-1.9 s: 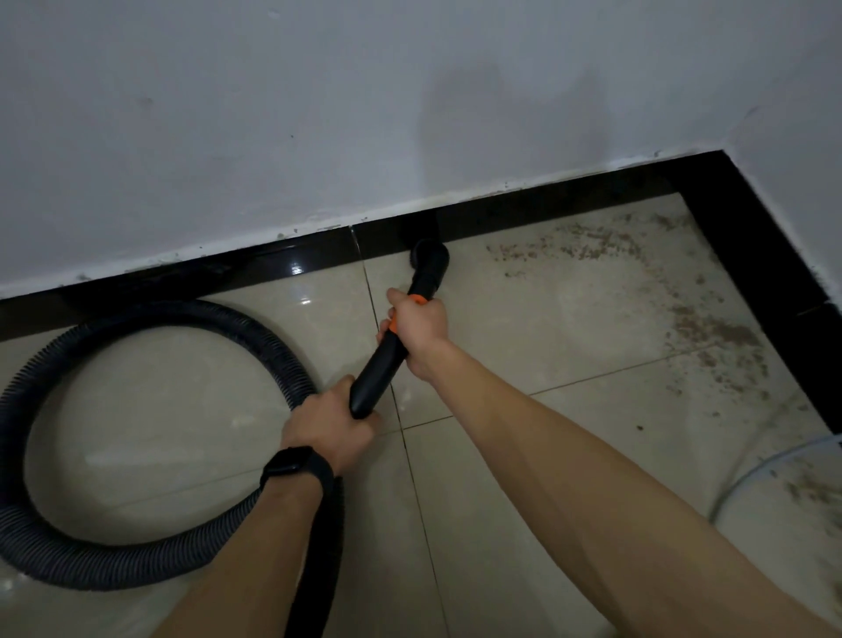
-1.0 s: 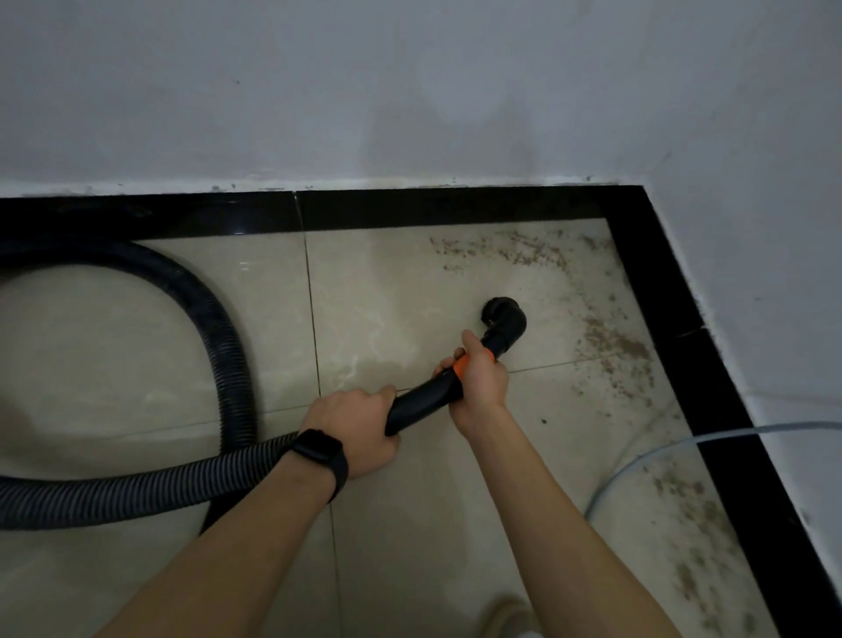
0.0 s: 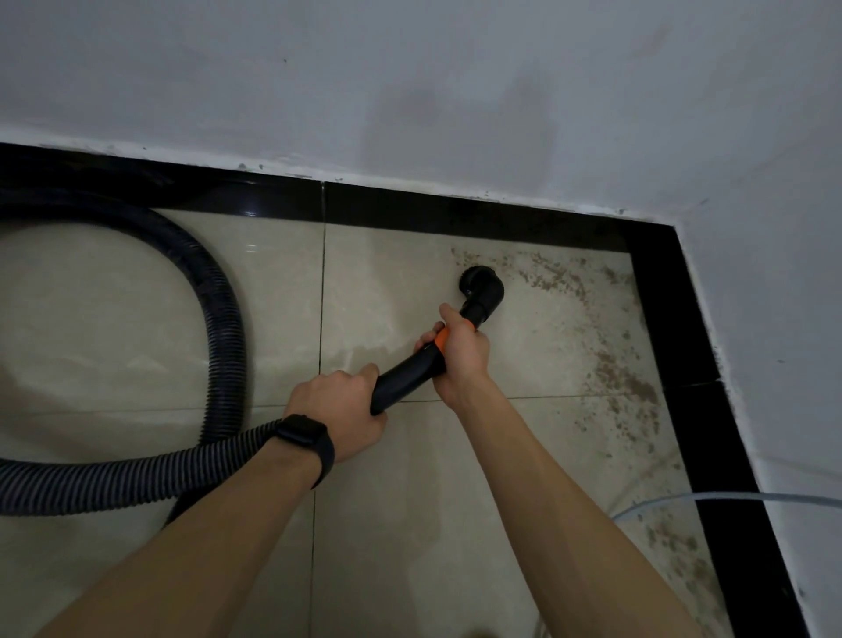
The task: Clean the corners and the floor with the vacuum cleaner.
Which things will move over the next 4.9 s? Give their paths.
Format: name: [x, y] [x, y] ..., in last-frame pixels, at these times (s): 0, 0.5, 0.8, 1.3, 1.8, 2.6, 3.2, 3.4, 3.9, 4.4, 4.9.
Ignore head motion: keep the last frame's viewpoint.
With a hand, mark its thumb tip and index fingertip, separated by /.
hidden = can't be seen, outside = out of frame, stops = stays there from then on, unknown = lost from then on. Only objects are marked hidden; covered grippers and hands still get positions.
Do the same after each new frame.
black vacuum hose with handle and brush nozzle: [408, 375] [404, 352] [405, 339] [361, 345] [398, 448] [266, 460] [438, 390] [446, 377] [442, 355] [442, 421] [459, 446]
left hand: [377, 404]/[368, 386] [373, 382]/[365, 366] [376, 369]/[369, 354] [340, 383]/[333, 370] [361, 471]/[364, 452] [228, 504]/[226, 479] [400, 412]/[396, 390] [412, 404]/[405, 383] [414, 380]/[408, 361] [413, 443]/[410, 422] [430, 467]/[427, 445]
right hand: [432, 313]/[439, 322] [424, 292]/[432, 298] [422, 279]/[429, 285] [388, 281]/[392, 287] [464, 393]/[469, 412] [355, 379]/[358, 402] [465, 338]/[470, 345] [464, 325]/[474, 330] [461, 298]/[465, 305] [478, 361]/[486, 371] [504, 386]/[510, 399]

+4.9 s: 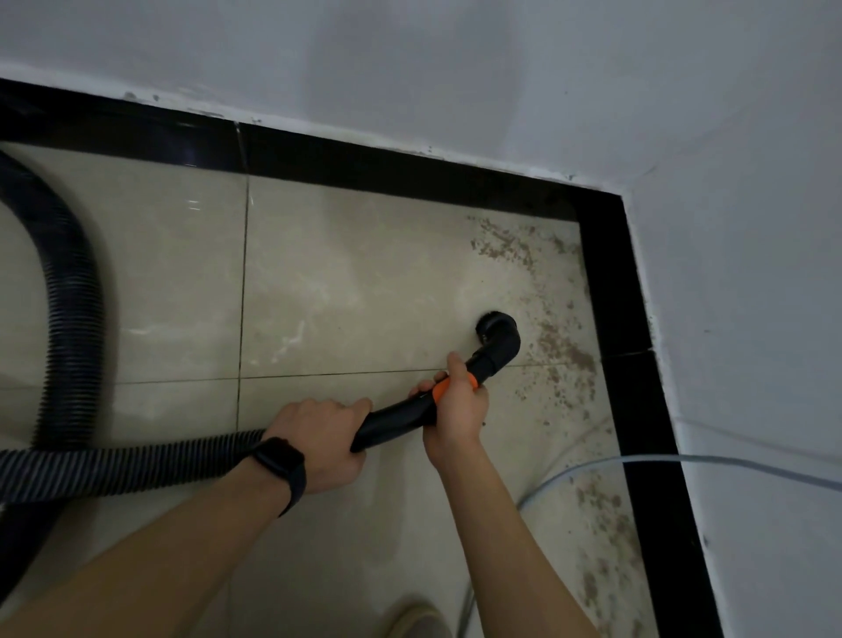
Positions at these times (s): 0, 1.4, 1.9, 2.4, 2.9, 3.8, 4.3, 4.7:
black vacuum hose with handle and brush nozzle: [395, 420] [303, 478] [141, 451] [351, 392] [440, 368] [394, 323] [405, 298] [392, 339]
left hand: [363, 442]/[361, 419] [263, 512]/[264, 490] [99, 502]/[83, 479] [314, 434]/[312, 414] [416, 398]/[411, 381] [369, 344]/[361, 326] [378, 322]/[371, 309] [363, 358]/[361, 341]
right hand: [444, 358]/[449, 372] [365, 398]/[373, 414] [223, 346]/[237, 367] [411, 321]/[407, 341] [487, 307]/[480, 320] [433, 256]/[432, 275] [438, 238]/[438, 254] [437, 284]/[433, 298]

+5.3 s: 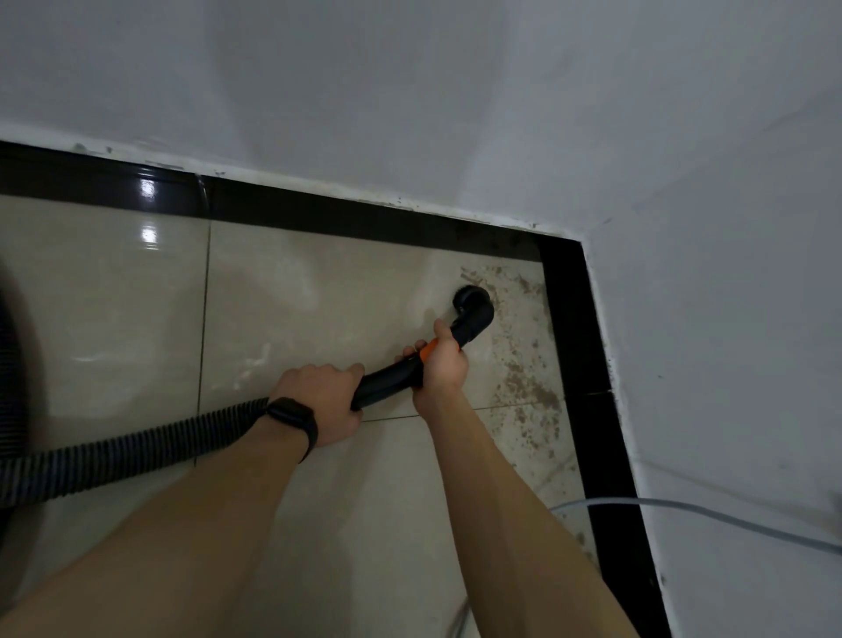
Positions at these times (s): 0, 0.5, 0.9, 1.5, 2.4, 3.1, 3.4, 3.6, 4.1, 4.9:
black vacuum hose with handle and brush nozzle: [388, 381] [394, 361] [387, 341] [365, 387] [402, 397] [406, 351] [401, 337] [376, 349] [281, 477] [340, 530]
left hand: [357, 403]/[352, 381] [364, 384]/[360, 365] [364, 369]/[359, 357] [335, 415]/[336, 399] [375, 422]/[374, 408] [385, 378]/[380, 368] [385, 368]/[382, 357] [359, 382]/[357, 369] [247, 507]/[240, 489] [304, 555]/[301, 534]
right hand: [426, 325]/[424, 336] [428, 303]/[427, 315] [419, 281]/[418, 293] [431, 336]/[423, 353] [456, 340]/[453, 357] [453, 292]/[453, 308] [446, 277]/[446, 291] [422, 285]/[425, 301] [372, 412]/[368, 434] [422, 472]/[418, 492]

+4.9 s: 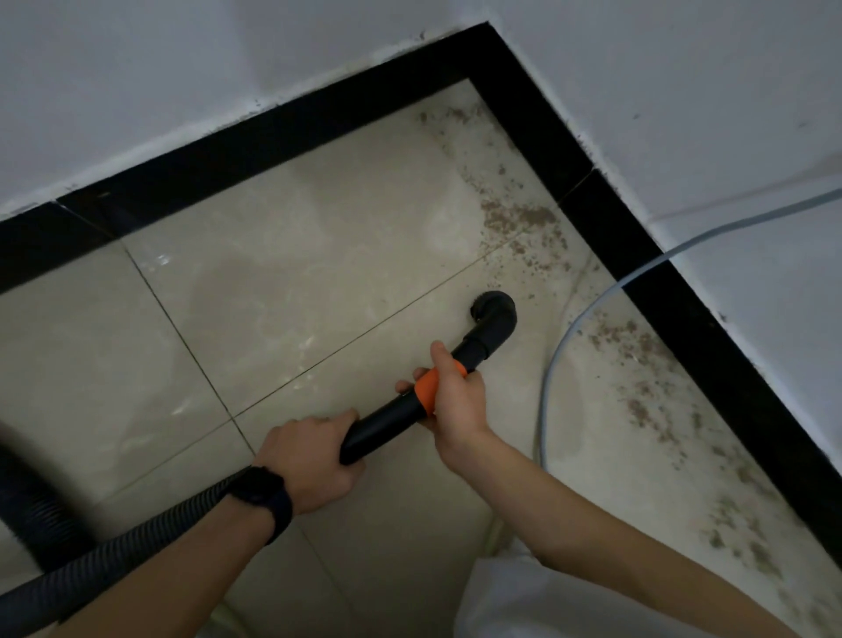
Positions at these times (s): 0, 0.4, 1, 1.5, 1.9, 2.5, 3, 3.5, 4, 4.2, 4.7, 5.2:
black vacuum hose with handle and brush nozzle: [383, 425] [421, 394] [403, 435] [427, 392] [389, 378] [302, 423] [362, 300] [366, 238] [358, 210] [356, 204] [386, 193] [381, 179]
left hand: [364, 457]/[352, 443] [399, 428]/[391, 412] [376, 464]/[372, 445] [405, 423]/[397, 409] [373, 411]/[363, 398] [294, 460]/[281, 448] [351, 337]/[341, 328] [355, 263]/[348, 255] [348, 238]/[343, 222] [351, 229]/[341, 213] [375, 216]/[365, 196] [383, 206]/[379, 206]
right hand: [430, 345]/[437, 363] [455, 314]/[459, 330] [455, 365]/[459, 380] [466, 317]/[470, 333] [419, 295]/[426, 310] [340, 329]/[354, 345] [372, 214]/[382, 236] [372, 161]/[374, 180] [388, 125]/[382, 152] [391, 119]/[386, 146] [413, 118]/[411, 138] [397, 97]/[430, 123]

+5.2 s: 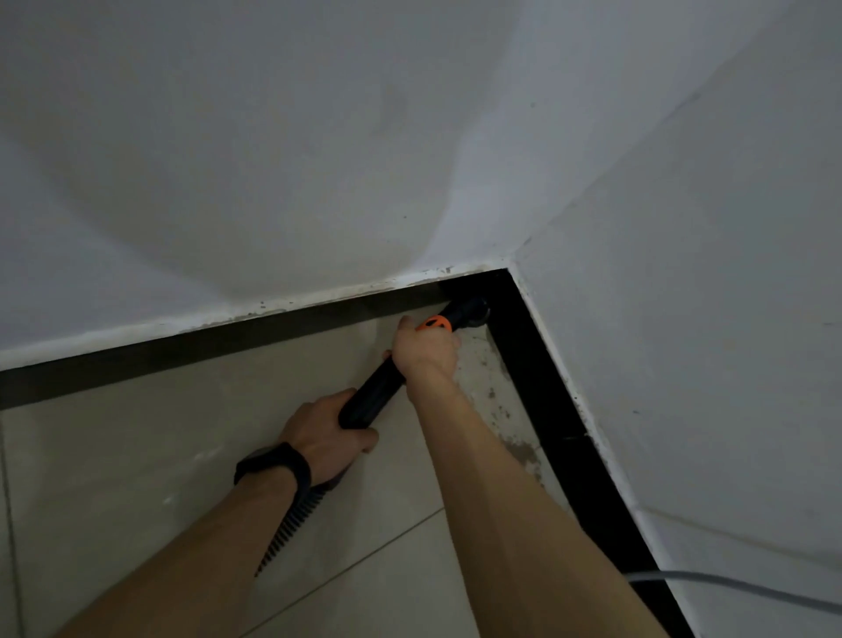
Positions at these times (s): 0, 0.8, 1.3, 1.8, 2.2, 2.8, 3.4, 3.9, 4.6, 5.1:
black vacuum hose with handle and brush nozzle: [374, 393] [314, 451] [298, 504] [362, 465] [388, 438] [382, 409] [333, 468] [281, 525] [366, 492] [401, 456]
left hand: [371, 439]/[364, 430] [305, 514]/[309, 486] [273, 547]/[264, 523] [339, 496]/[333, 478] [372, 475]/[366, 466] [379, 444]/[372, 436] [320, 508]/[310, 500] [247, 576]/[241, 545] [329, 525]/[341, 484] [363, 483]/[373, 449]
right hand: [411, 313]/[435, 338] [369, 368]/[390, 383] [354, 426]/[363, 432] [406, 400]/[409, 407] [432, 371]/[443, 388] [416, 338]/[431, 349] [383, 379]/[393, 394] [352, 440]/[368, 447] [414, 432]/[420, 438] [440, 409]/[443, 411]

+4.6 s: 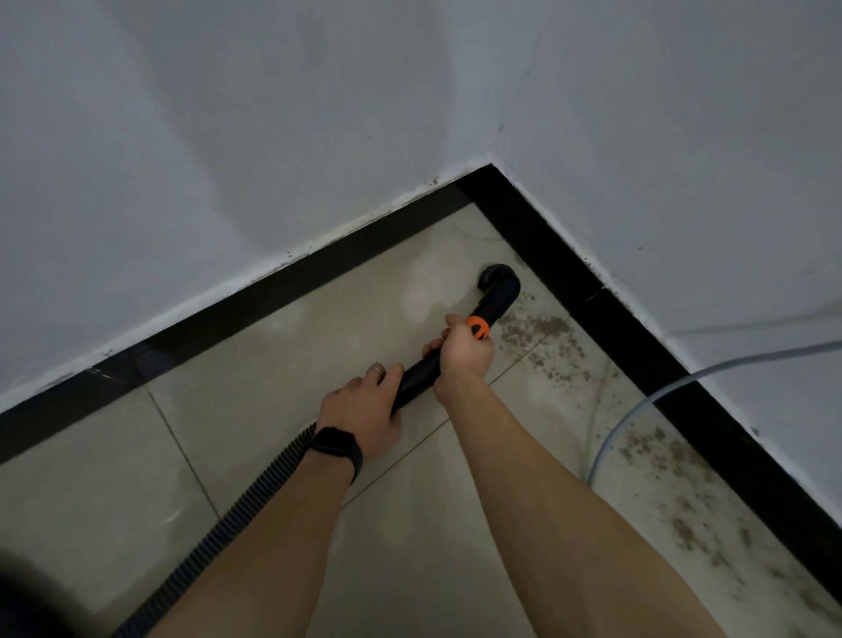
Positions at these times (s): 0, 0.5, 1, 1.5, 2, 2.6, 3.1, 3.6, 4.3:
black vacuum hose with handle and brush nozzle: [417, 379] [439, 348] [419, 326] [420, 305] [396, 337] [366, 428] [406, 410] [442, 389] [438, 357]
left hand: [396, 408]/[396, 377] [414, 374]/[413, 346] [402, 352]/[399, 331] [406, 334]/[397, 312] [384, 370]/[377, 348] [346, 459]/[344, 430] [383, 438]/[382, 411] [417, 418]/[418, 388] [423, 386]/[421, 360]
right hand: [444, 325]/[451, 329] [462, 303]/[466, 304] [445, 275]/[456, 279] [430, 258]/[435, 257] [406, 274]/[420, 279] [406, 358]/[416, 368] [440, 343]/[447, 353] [472, 337]/[474, 339] [469, 294]/[480, 306]

